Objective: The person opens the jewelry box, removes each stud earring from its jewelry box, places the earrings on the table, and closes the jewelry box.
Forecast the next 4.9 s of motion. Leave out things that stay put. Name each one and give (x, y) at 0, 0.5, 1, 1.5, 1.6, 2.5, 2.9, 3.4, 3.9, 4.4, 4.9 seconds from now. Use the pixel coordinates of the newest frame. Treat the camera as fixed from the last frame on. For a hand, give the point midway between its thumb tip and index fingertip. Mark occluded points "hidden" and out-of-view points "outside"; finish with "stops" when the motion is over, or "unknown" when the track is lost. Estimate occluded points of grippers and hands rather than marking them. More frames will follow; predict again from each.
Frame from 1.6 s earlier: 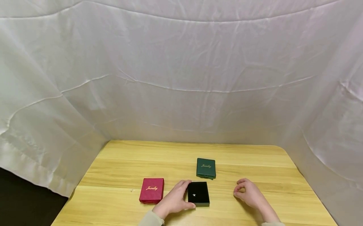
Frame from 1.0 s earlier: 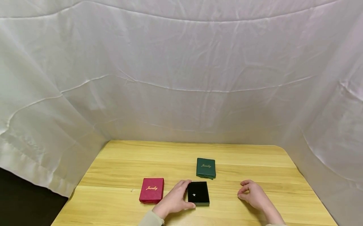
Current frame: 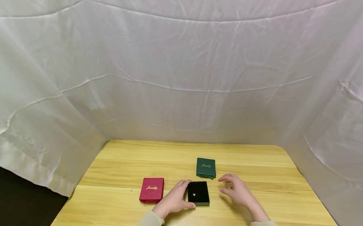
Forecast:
star-shaped stud earring: (194, 195) (194, 195) (194, 195) (194, 195) (194, 195) (194, 195) (194, 195) (194, 196) (195, 196) (203, 192) (227, 190)
right hand: (220, 185) (200, 190) (196, 193) (195, 195) (195, 195) (195, 196) (195, 197) (196, 197) (197, 197) (204, 192) (228, 189)

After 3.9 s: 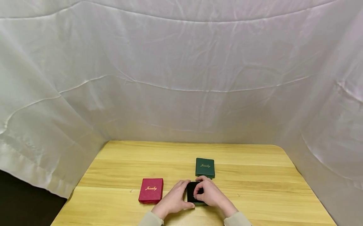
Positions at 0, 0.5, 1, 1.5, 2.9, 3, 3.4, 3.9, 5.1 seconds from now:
star-shaped stud earring: (195, 196) (202, 191) (226, 189) (243, 193) (243, 197) stops
right hand: (196, 197) (203, 192) (227, 189) (244, 193) (245, 196) (244, 196) (241, 190) (227, 179) (211, 168)

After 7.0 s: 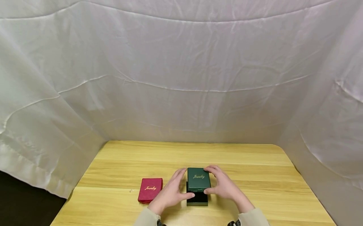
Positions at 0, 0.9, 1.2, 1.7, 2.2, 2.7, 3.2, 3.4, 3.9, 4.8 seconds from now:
green jewelry box lid: (199, 179) (197, 187) (197, 189) (197, 191) (197, 192) (197, 192) (197, 192) (197, 192) (200, 193) (214, 193)
green jewelry box base with black insert: (197, 198) (197, 198) (197, 198) (197, 198) (197, 198) (197, 198) (197, 198) (198, 206) (201, 208) (214, 208)
left hand: (191, 180) (192, 187) (192, 190) (192, 192) (192, 192) (193, 192) (193, 193) (193, 193) (195, 193) (209, 193)
right hand: (204, 179) (203, 187) (202, 190) (202, 192) (201, 193) (202, 194) (202, 195) (202, 195) (205, 194) (219, 195)

